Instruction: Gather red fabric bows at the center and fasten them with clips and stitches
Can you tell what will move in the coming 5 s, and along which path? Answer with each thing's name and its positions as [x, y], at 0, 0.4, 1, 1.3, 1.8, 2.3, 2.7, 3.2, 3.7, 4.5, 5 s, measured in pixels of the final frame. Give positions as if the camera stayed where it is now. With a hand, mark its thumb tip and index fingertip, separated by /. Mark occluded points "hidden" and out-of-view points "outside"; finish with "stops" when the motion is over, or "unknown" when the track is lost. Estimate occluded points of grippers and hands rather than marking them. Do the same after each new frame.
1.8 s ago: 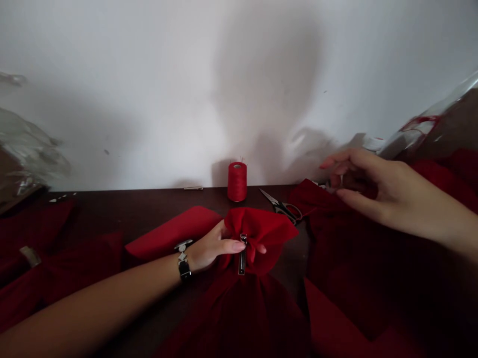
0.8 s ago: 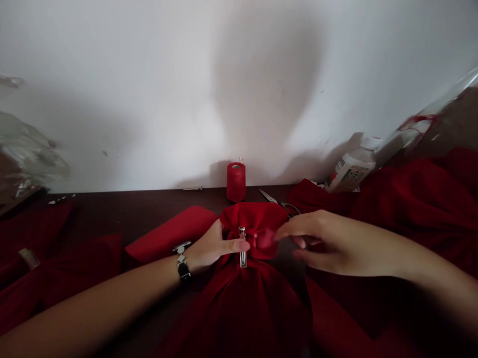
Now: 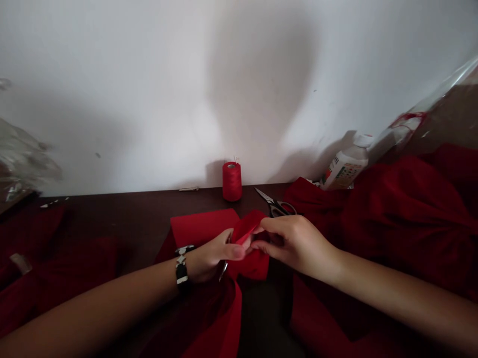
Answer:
red fabric bow with metal clip: [233, 266] [229, 269] [231, 272] [234, 272] [238, 261] [231, 253] [229, 255] [228, 262] stops
left hand: [249, 248]/[241, 251] [231, 243]/[228, 257] [240, 247]/[239, 266] [244, 251]/[246, 270] [249, 244]/[237, 240] [243, 235]/[244, 219] [241, 240]/[248, 223] [202, 179]/[211, 188] [240, 243]/[235, 241] [251, 244]/[249, 239] [248, 234]/[245, 234]
right hand: [255, 246]/[254, 243] [255, 249]/[250, 240] [258, 256]/[248, 255] [260, 257]/[257, 258] [262, 242]/[264, 245] [260, 232]/[266, 235] [263, 226]/[260, 233] [258, 233]/[260, 235] [256, 240]/[262, 244] [264, 210]/[269, 217] [269, 204]/[275, 209]

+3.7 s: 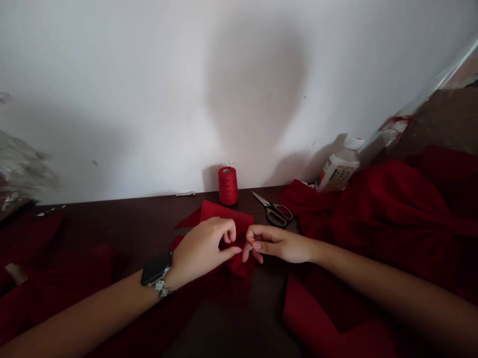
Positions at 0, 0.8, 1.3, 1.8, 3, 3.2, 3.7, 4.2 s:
left hand: [237, 247]/[232, 246] [247, 248]/[245, 243] [244, 238]/[241, 238] [243, 238]/[236, 247] stops
right hand: [251, 244]/[258, 247] [257, 214]/[263, 221] [263, 208]/[270, 212] [278, 217]/[264, 203] [266, 206]/[256, 213] [264, 205]/[252, 200] [241, 182]/[239, 184] [232, 178]/[231, 181]

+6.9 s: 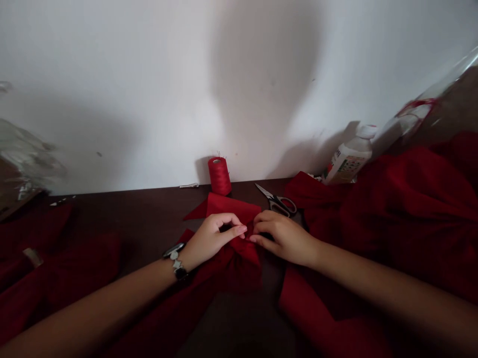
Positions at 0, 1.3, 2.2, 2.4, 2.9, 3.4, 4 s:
black-handled scissors: [274, 200] [274, 200] [274, 200] [274, 200] [274, 202] [275, 198] [278, 233]
left hand: [246, 227]/[244, 236] [251, 235]/[250, 241] [245, 244]/[250, 248] [248, 232]/[252, 247] [246, 229]/[251, 246] [244, 228]/[249, 245] [240, 225]/[245, 242]
right hand: [250, 238]/[254, 242] [252, 227]/[248, 231] [257, 222]/[252, 222] [260, 219]/[254, 221] [281, 201]/[284, 200] [274, 204]/[277, 207] [281, 228]/[301, 251]

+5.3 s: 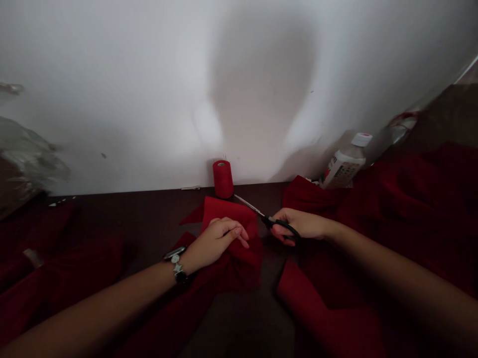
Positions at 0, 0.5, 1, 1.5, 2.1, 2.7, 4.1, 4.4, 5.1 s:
black-handled scissors: [270, 222] [285, 197] [280, 197] stops
left hand: [243, 226]/[248, 244] [245, 226]/[250, 239] [251, 228]/[257, 228] [252, 226]/[248, 221] [247, 219]/[246, 216] [249, 223]/[249, 222] [248, 224]/[246, 228] [246, 221]/[247, 224] [247, 224]/[246, 230]
right hand: [269, 230]/[283, 240] [289, 201]/[294, 200] [266, 206]/[262, 200] [251, 224]/[250, 221] [246, 226]/[249, 230] [246, 225]/[251, 229] [250, 224]/[251, 226] [253, 222]/[254, 224] [250, 225]/[251, 229]

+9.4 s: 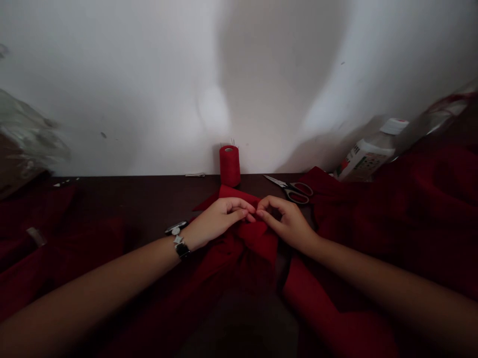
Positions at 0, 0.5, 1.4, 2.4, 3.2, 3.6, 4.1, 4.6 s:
left hand: [250, 211]/[256, 212] [251, 227]/[249, 214] [253, 252]/[249, 226] [255, 247]/[258, 233] [262, 220]/[263, 231] [261, 225]/[261, 235] [259, 224]/[259, 231] [257, 221]/[256, 228]
right hand: [258, 211]/[259, 216] [256, 220]/[260, 222] [261, 231]/[256, 230] [261, 231]/[265, 235] [260, 218]/[264, 224] [260, 220]/[265, 224] [264, 208]/[267, 213] [258, 220]/[260, 223]

